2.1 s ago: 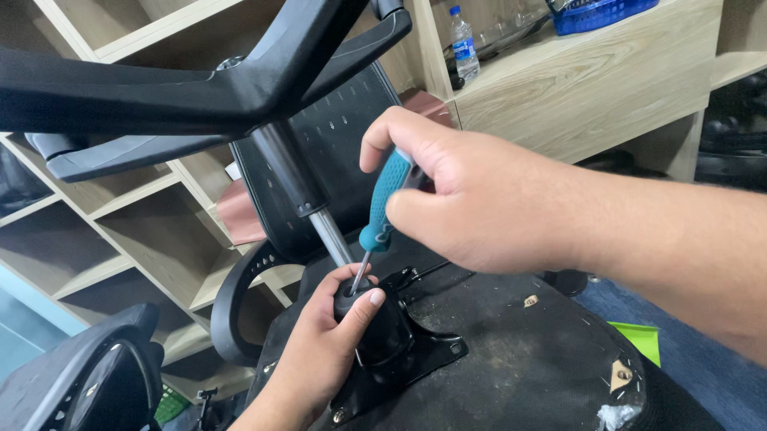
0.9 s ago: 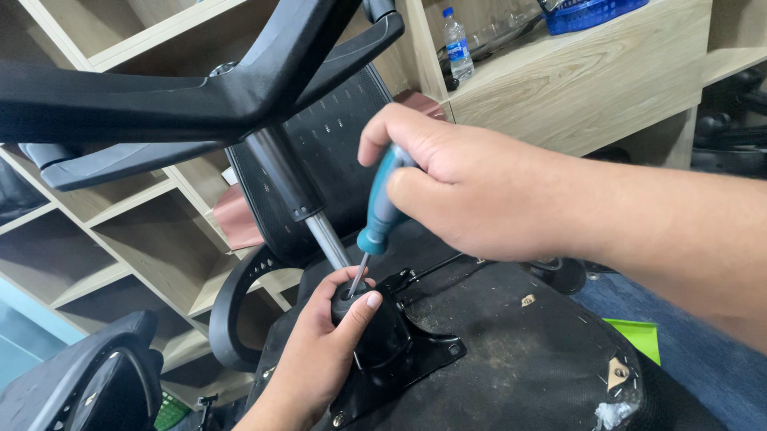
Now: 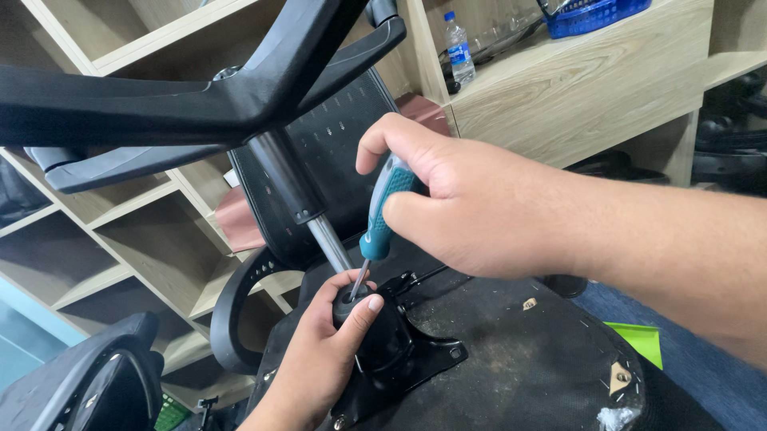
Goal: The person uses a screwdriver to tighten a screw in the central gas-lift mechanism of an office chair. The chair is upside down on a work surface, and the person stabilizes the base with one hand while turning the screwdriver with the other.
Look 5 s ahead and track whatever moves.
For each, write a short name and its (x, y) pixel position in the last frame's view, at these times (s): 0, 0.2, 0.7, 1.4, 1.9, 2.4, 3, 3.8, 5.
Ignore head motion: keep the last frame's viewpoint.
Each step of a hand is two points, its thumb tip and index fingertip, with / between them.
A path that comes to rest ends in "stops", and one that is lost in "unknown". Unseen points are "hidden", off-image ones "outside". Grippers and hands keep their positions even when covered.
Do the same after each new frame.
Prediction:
teal and gray screwdriver: (380, 220) (384, 226) (381, 225) (377, 224) (377, 221) (357, 226) (274, 221) (250, 246) (249, 248)
left hand: (377, 301)/(371, 283) (377, 300)/(372, 279) (374, 300)/(370, 281) (375, 302)/(371, 284) (386, 235)/(396, 196) (389, 248)/(356, 163) (290, 211)/(238, 141) (201, 207)/(206, 182) (203, 200)/(215, 202)
right hand: (384, 204)/(361, 178) (379, 196)/(383, 200) (379, 204)/(384, 191) (389, 204)/(368, 165) (358, 194)/(373, 212) (395, 230)/(330, 177) (457, 358)/(439, 316) (466, 360)/(448, 323) (434, 372)/(429, 326)

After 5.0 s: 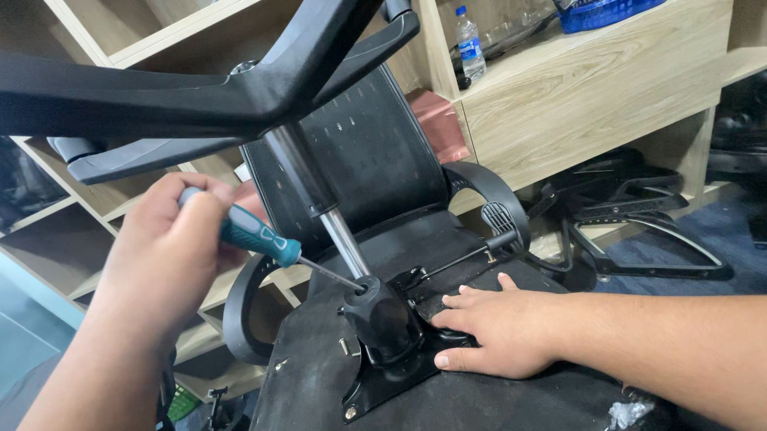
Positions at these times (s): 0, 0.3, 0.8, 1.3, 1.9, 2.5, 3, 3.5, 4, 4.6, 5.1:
left hand: (221, 192)/(232, 194) (219, 206)/(231, 199) (238, 199)/(242, 188) (243, 209)/(221, 224) (239, 197)/(233, 186) (231, 196)/(233, 202) (222, 201)/(232, 195) (225, 202)/(251, 188) (236, 195)/(233, 222) (230, 210)/(230, 204) (231, 207)/(250, 170)

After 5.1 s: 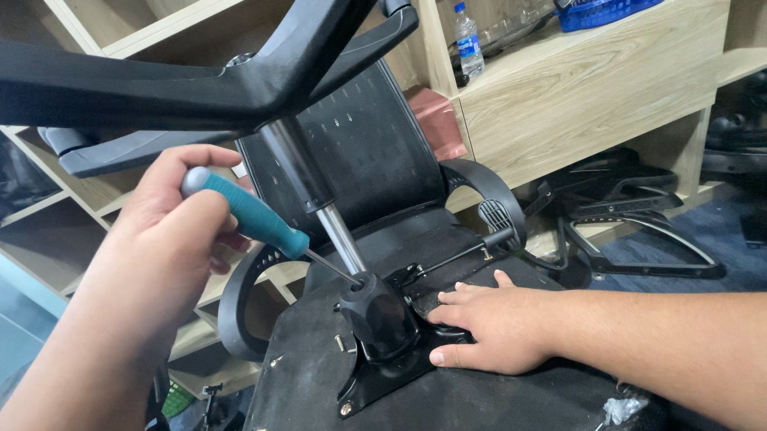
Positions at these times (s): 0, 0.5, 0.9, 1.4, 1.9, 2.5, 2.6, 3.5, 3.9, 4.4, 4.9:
teal and gray screwdriver: (267, 227) (266, 231) (268, 231) (265, 238) (264, 243) (272, 230) (274, 232) (267, 241) (272, 233) (265, 245) (260, 248)
left hand: (224, 199)/(244, 162) (236, 196)/(243, 187) (241, 192)/(238, 192) (234, 197)/(228, 214) (237, 209)/(226, 218) (250, 208)/(256, 169) (256, 208)/(250, 171) (248, 202)/(237, 207) (255, 200)/(256, 184) (241, 209)/(227, 236) (226, 188)/(208, 231)

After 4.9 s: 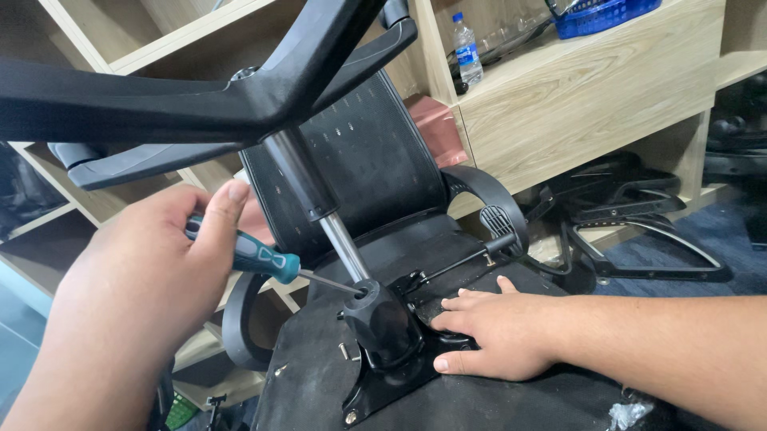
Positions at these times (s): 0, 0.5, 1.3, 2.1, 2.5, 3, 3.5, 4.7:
teal and gray screwdriver: (264, 259) (268, 250) (274, 245) (271, 247) (273, 254) (273, 247) (272, 243) (267, 255)
left hand: (230, 201)/(212, 243) (240, 213)/(241, 211) (241, 219)/(253, 198) (238, 219)/(242, 208) (241, 215)/(240, 222) (258, 213)/(242, 206) (254, 222)/(249, 199) (239, 221)/(239, 214)

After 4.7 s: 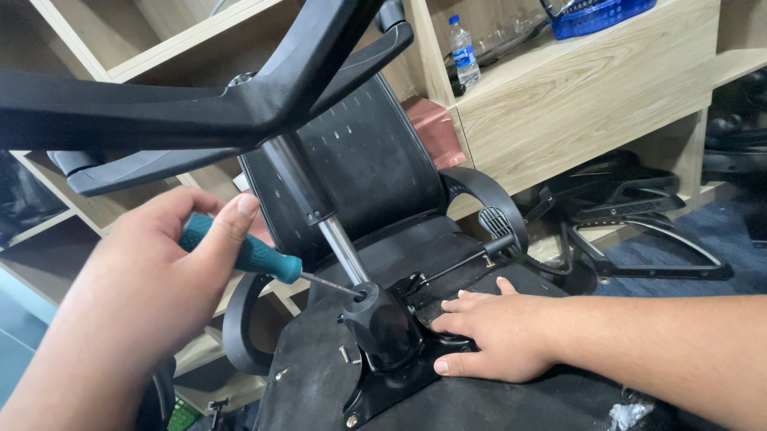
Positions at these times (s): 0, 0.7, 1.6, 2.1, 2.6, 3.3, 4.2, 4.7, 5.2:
left hand: (236, 226)/(237, 219) (251, 250)/(246, 214) (249, 219)/(232, 215) (238, 222)/(234, 225) (231, 217)/(238, 219) (232, 230)/(242, 217) (242, 231)/(242, 190) (238, 229)/(246, 211) (238, 226)/(250, 203)

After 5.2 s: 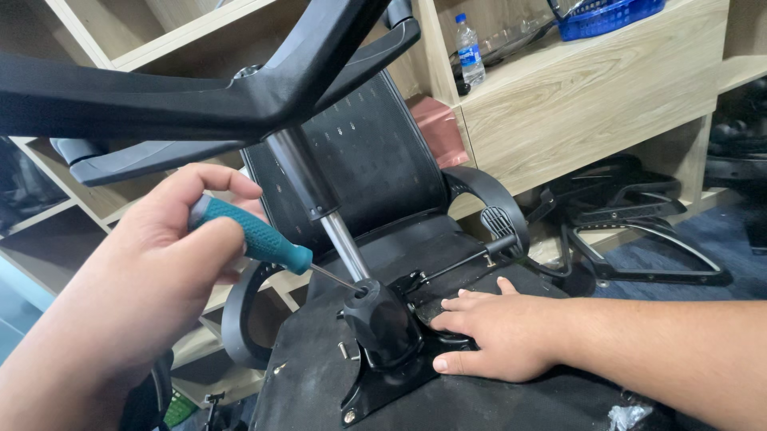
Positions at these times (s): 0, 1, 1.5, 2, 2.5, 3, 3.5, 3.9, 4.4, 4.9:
left hand: (244, 222)/(256, 199) (242, 237)/(248, 207) (243, 213)/(244, 222) (234, 221)/(238, 209) (246, 220)/(250, 212) (230, 235)/(238, 213) (248, 219)/(252, 189) (236, 228)/(244, 206) (238, 223)/(248, 199) (250, 227)/(259, 190)

